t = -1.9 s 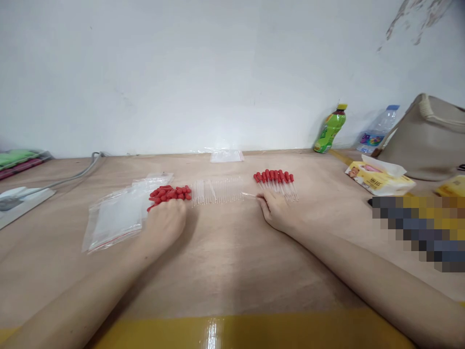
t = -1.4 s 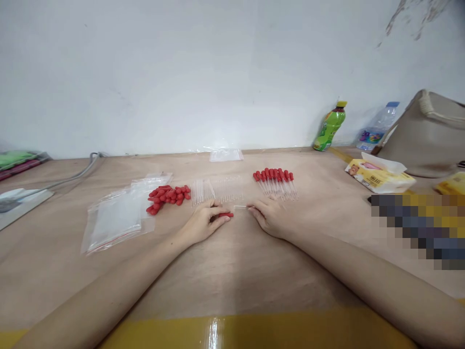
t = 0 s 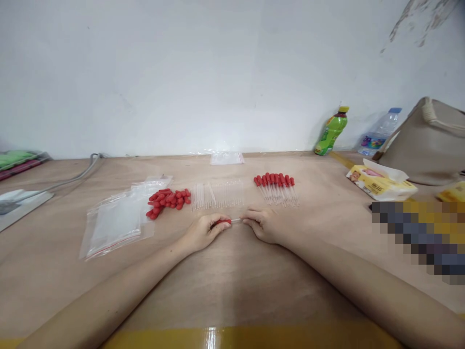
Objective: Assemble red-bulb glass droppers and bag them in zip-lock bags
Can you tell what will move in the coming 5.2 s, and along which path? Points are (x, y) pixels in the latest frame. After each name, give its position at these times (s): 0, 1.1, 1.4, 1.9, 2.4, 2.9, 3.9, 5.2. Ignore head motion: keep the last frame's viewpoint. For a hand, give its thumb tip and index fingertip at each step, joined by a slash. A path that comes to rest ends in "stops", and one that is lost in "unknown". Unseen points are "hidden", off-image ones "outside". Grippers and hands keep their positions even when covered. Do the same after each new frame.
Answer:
red rubber bulb: (225, 222) (223, 222) (222, 221) (266, 170) (257, 177) (247, 183) stops
clear glass dropper tube: (238, 220) (237, 220) (236, 220) (271, 177) hidden hidden hidden hidden
clear glass dropper tube: hidden hidden hidden hidden hidden hidden (254, 198) (241, 211)
right hand: (246, 221)/(242, 224) (243, 221)/(243, 226) (240, 222)/(244, 225) (270, 179)/(276, 188) (264, 186)/(270, 191) (246, 192)/(249, 194) (257, 204)/(257, 204) (254, 217)/(247, 215)

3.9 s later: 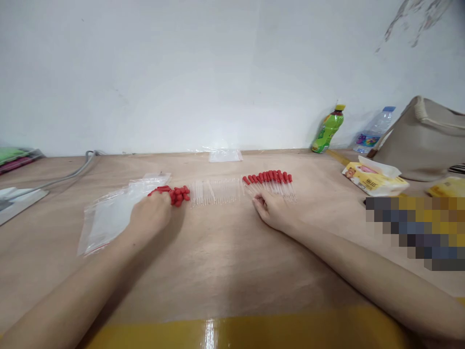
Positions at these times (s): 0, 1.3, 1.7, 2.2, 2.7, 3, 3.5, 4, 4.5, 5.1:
red rubber bulb: hidden (225, 209) (226, 211) (225, 214) (227, 219) (226, 222) (224, 218) (224, 220) (225, 213) hidden
clear glass dropper tube: (252, 195) (240, 207) (238, 211) (238, 215) (238, 219) (239, 220) (239, 217) (238, 221) (238, 214) hidden
right hand: (256, 200)/(255, 201) (252, 213)/(246, 211) (247, 216)/(247, 218) (245, 219)/(248, 224) (245, 220)/(246, 227) (246, 220)/(246, 226) (247, 218)/(245, 221) (242, 221)/(241, 226) (241, 214)/(242, 220) (259, 181)/(261, 184)

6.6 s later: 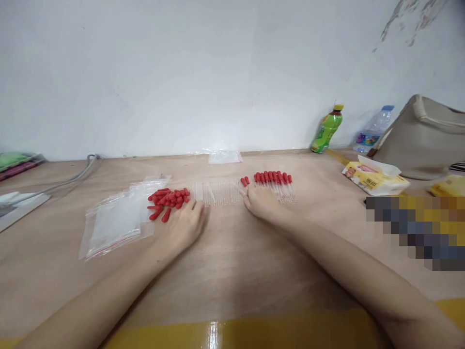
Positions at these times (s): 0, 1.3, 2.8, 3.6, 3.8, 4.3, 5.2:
red rubber bulb: (166, 215) (224, 214) (223, 221) (222, 221) (221, 220) (263, 170) hidden
clear glass dropper tube: (242, 193) (238, 211) (238, 219) (235, 220) (235, 219) (267, 179) hidden
left hand: (200, 213)/(200, 213) (227, 217)/(230, 217) (229, 225)/(231, 221) (228, 224)/(231, 220) (228, 224)/(231, 220) (226, 221)/(231, 211) (226, 221)/(230, 217)
right hand: (247, 195)/(249, 193) (248, 214)/(245, 216) (246, 218)/(244, 222) (240, 219)/(244, 229) (239, 218)/(243, 229) (266, 182)/(268, 194) (243, 190)/(246, 193)

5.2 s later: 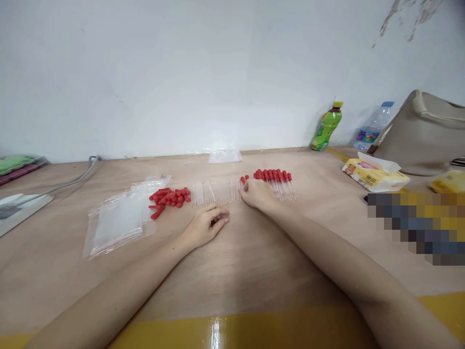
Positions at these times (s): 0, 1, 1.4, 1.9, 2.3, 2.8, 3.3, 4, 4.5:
red rubber bulb: hidden hidden (209, 214) (224, 212) (225, 211) (228, 218) (225, 218) (223, 207) (225, 215)
clear glass dropper tube: hidden (247, 198) (244, 201) (237, 210) (237, 213) (237, 217) (239, 216) (238, 207) (236, 214)
left hand: (226, 219)/(230, 216) (156, 214)/(158, 216) (202, 216)/(206, 217) (226, 216)/(226, 215) (228, 215)/(230, 214) (230, 219)/(232, 222) (231, 220)/(232, 224) (226, 209)/(228, 208) (228, 216)/(231, 217)
right hand: (243, 188)/(246, 192) (255, 204)/(250, 203) (254, 205)/(246, 202) (248, 214)/(243, 214) (245, 216)/(242, 218) (245, 218)/(241, 222) (247, 216)/(243, 220) (248, 208)/(244, 210) (243, 213)/(240, 217)

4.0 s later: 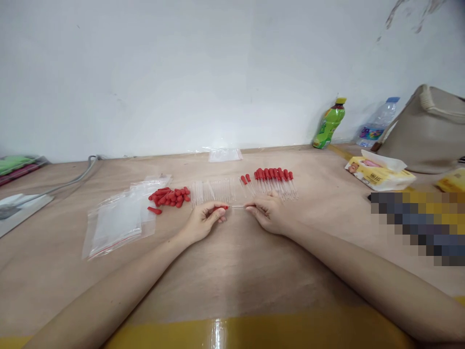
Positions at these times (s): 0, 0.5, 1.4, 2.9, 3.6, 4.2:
red rubber bulb: (223, 207) (226, 215) (225, 216) (228, 214) (254, 175) hidden
clear glass dropper tube: (239, 207) (236, 214) (238, 215) (242, 216) hidden hidden
left hand: (226, 209)/(228, 207) (228, 216)/(231, 217) (230, 219)/(232, 218) (229, 220)/(230, 207) (229, 221)/(231, 220) (229, 221)/(231, 219)
right hand: (249, 208)/(245, 210) (244, 213)/(240, 217) (244, 215)/(247, 223) (247, 216)/(253, 225) (252, 179)/(259, 184) (245, 185)/(250, 187)

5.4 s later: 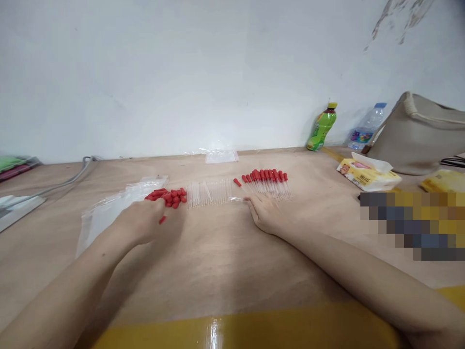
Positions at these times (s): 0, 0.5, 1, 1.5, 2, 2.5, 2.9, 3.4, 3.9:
red rubber bulb: (162, 220) (221, 211) (218, 212) (221, 217) (218, 214) (218, 216) (218, 219) (218, 218) (250, 176)
clear glass dropper tube: (238, 199) (235, 205) (231, 212) (233, 215) (234, 212) (234, 214) (234, 217) (232, 218) (256, 184)
left hand: (156, 221)/(153, 220) (224, 215)/(226, 213) (224, 213)/(224, 213) (227, 217)/(227, 217) (224, 217)/(225, 213) (225, 219)/(228, 215) (227, 222)/(229, 220) (226, 222)/(230, 219) (224, 219)/(226, 214)
right hand: (251, 204)/(244, 201) (245, 208)/(242, 209) (240, 215)/(239, 217) (241, 214)/(239, 218) (244, 213)/(242, 214) (243, 213)/(242, 216) (239, 216)/(240, 221) (236, 218)/(244, 227) (255, 184)/(258, 193)

